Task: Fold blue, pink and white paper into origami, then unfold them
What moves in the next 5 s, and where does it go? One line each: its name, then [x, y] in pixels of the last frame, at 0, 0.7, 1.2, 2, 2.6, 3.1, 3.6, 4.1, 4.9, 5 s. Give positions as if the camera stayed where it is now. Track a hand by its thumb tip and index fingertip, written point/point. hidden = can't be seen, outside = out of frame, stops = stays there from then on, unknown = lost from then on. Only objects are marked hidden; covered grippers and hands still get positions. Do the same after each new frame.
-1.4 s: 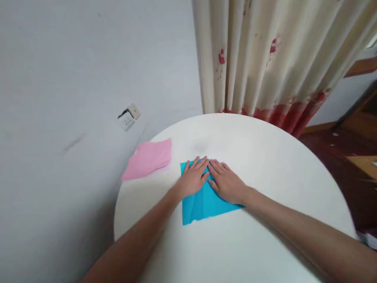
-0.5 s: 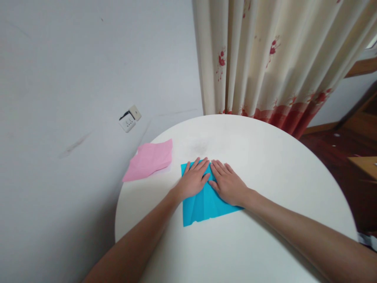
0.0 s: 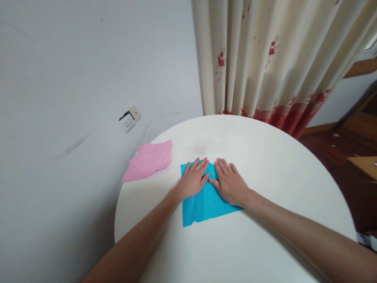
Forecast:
right hand: [210, 179]/[215, 163] [230, 155]/[230, 147] [227, 168]/[230, 152] [217, 171]/[214, 160] [230, 156]/[229, 150] [213, 174]/[215, 159] [213, 174]/[214, 159] [224, 164]/[225, 154] [222, 163]/[224, 154] [219, 173]/[220, 156]

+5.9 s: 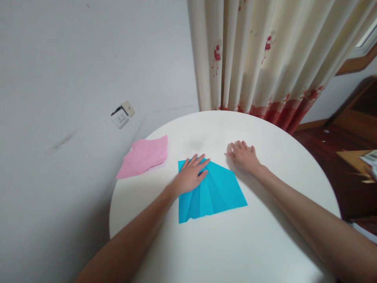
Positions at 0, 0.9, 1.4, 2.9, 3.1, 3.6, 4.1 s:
left hand: [208, 172]/[211, 160] [208, 171]/[211, 160] [206, 171]/[208, 158] [206, 170]/[203, 157] unknown
right hand: [229, 152]/[230, 145] [237, 163]/[231, 150] [210, 176]/[205, 162] unknown

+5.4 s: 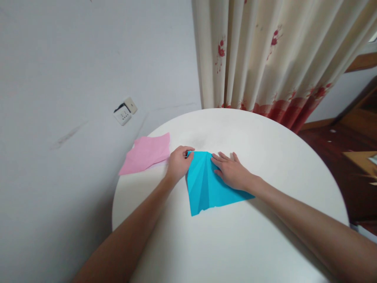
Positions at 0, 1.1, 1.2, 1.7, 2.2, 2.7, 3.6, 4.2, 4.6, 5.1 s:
left hand: [193, 153]/[195, 150] [208, 172]/[213, 160] [208, 172]/[213, 159] [207, 169]/[212, 157] [212, 178]/[210, 156] [190, 159]/[192, 141] [213, 171]/[212, 156] [213, 171]/[212, 156] [210, 166]/[204, 153] [209, 167]/[202, 153]
right hand: [215, 170]/[209, 160] [216, 168]/[209, 160] [214, 168]/[210, 160] [211, 169]/[209, 159] [212, 168]/[210, 161] [214, 167]/[210, 163] [219, 164]/[218, 151] [217, 165]/[220, 157] [219, 165]/[221, 159] [216, 162]/[212, 161]

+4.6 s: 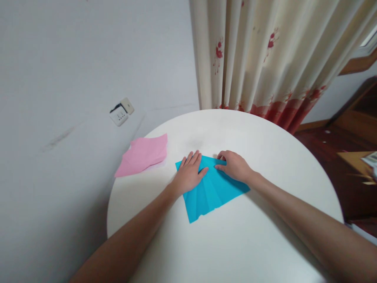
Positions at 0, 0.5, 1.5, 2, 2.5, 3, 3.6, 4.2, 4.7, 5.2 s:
blue paper sheet: [210, 186] [210, 186] [207, 187] [206, 187] [206, 186] [206, 187] [205, 186] [205, 186] [205, 186] [206, 194]
left hand: [207, 168]/[201, 154] [207, 168]/[200, 154] [205, 169]/[207, 158] [204, 168]/[201, 155] [210, 173]/[209, 159] [210, 173]/[208, 158] [207, 172]/[205, 157] [198, 161]/[193, 151] [209, 170]/[204, 158] [213, 174]/[213, 161]
right hand: [217, 166]/[218, 160] [213, 164]/[210, 163] [210, 175]/[211, 152] [210, 175]/[211, 154] [210, 174]/[211, 154] [241, 197]/[224, 157] [212, 173]/[206, 161] unknown

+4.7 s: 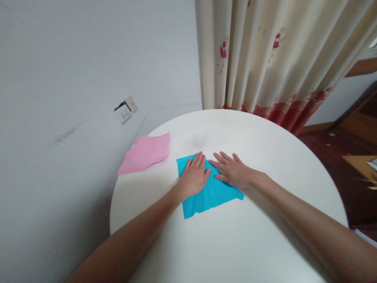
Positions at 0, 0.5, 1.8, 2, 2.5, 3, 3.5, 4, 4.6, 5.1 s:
blue paper sheet: [207, 185] [208, 193] [205, 186] [205, 187] [205, 187] [205, 187] [204, 186] [206, 187] stops
left hand: [211, 169]/[206, 157] [215, 174]/[215, 160] [215, 171]/[212, 157] [213, 171]/[212, 156] [212, 168]/[211, 154] [209, 166]/[209, 154] [205, 162]/[205, 153] [194, 162]/[189, 153] [205, 169]/[209, 163] [204, 175]/[211, 163]
right hand: [214, 178]/[209, 161] [216, 169]/[217, 149] [213, 172]/[216, 148] [219, 187]/[215, 153] [239, 212]/[217, 163] [212, 171]/[214, 154] [211, 171]/[206, 161] unknown

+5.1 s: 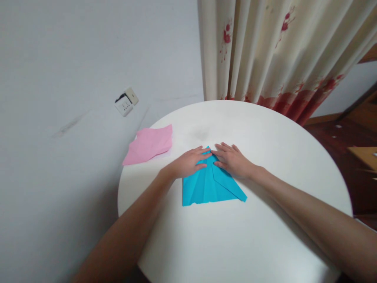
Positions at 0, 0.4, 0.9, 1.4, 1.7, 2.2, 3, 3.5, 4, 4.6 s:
left hand: [207, 166]/[214, 154] [203, 169]/[213, 162] [203, 170]/[212, 165] [206, 167]/[211, 164] [208, 164]/[211, 151] [204, 156]/[206, 145] [207, 167]/[209, 152] [208, 164]/[210, 152] [210, 168]/[207, 147] [209, 158]/[207, 154]
right hand: [215, 163]/[210, 151] [215, 163]/[210, 152] [214, 163]/[211, 166] [220, 167]/[211, 171] [220, 166]/[211, 170] [220, 166]/[210, 170] [212, 163]/[212, 161] [210, 164]/[211, 159] stops

